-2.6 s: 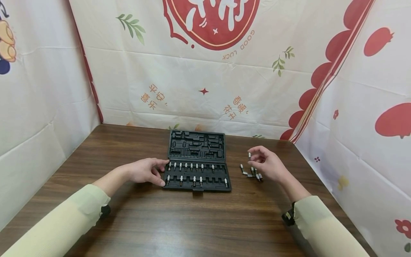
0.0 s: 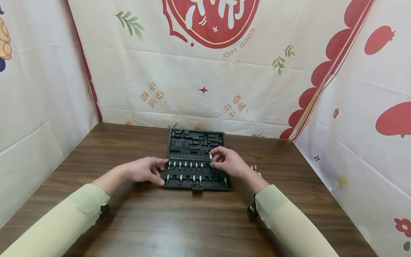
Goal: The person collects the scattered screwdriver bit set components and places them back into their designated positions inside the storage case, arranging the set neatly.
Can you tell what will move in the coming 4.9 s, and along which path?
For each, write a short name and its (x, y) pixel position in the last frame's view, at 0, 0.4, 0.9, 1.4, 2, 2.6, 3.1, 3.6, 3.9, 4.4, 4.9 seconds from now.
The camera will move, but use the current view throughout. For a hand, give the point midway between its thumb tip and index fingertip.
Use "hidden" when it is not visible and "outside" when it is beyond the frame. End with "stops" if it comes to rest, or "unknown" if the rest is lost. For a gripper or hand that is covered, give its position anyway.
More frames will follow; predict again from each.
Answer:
silver screwdriver bit socket: (211, 157) (209, 160) (208, 163) stops
right hand: (217, 159) (215, 162) (214, 166) (213, 166) (216, 165) (216, 166) (221, 163) (233, 164) (244, 165) (258, 162) (268, 172)

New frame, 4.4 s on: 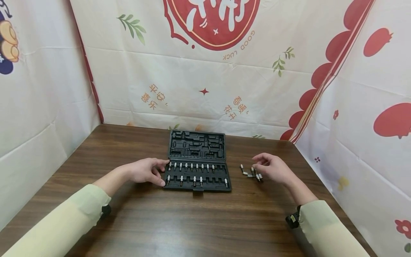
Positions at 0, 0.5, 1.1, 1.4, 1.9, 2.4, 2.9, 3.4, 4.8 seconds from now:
silver screwdriver bit socket: (261, 176) (261, 176) (261, 176) (261, 176) (267, 174) (267, 163) (255, 158) (248, 153) (224, 155)
right hand: (259, 163) (268, 173) (267, 176) (268, 177) (272, 176) (269, 163) (261, 159) (253, 155) (230, 158)

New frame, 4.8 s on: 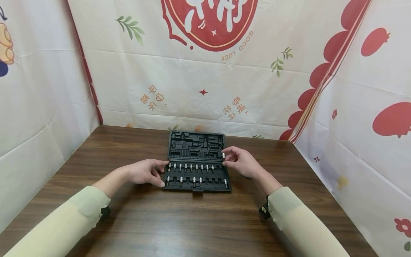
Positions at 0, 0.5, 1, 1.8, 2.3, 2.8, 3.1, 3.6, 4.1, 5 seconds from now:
silver screwdriver bit socket: (223, 156) (219, 164) (218, 166) stops
right hand: (229, 158) (225, 166) (224, 168) stops

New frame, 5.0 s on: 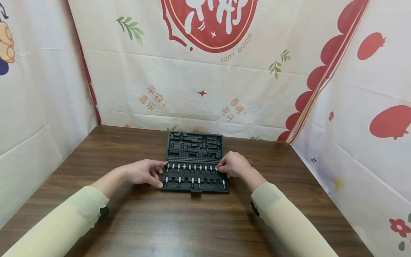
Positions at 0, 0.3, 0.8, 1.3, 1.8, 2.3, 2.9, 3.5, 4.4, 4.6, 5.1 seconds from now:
right hand: (225, 170) (225, 171) (225, 171) (225, 171) (225, 171) (227, 169) (251, 162) (264, 178) stops

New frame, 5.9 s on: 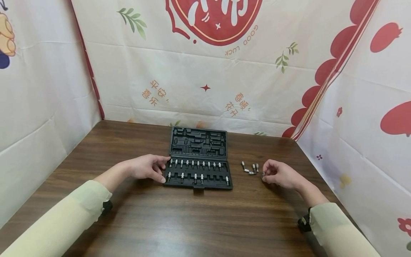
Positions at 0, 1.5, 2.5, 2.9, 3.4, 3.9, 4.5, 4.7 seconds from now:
silver screwdriver bit socket: (264, 173) (246, 154) (229, 158) (225, 162) (225, 165) stops
right hand: (270, 176) (250, 155) (234, 160) (231, 165) stops

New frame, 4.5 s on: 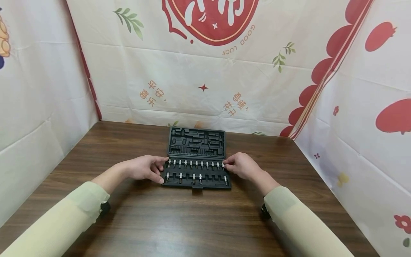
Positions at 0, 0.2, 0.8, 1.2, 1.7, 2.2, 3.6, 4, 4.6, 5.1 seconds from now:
right hand: (231, 166) (231, 166) (234, 169) (230, 166) (232, 166) (231, 166) (231, 168) (232, 166) (253, 157) (260, 166)

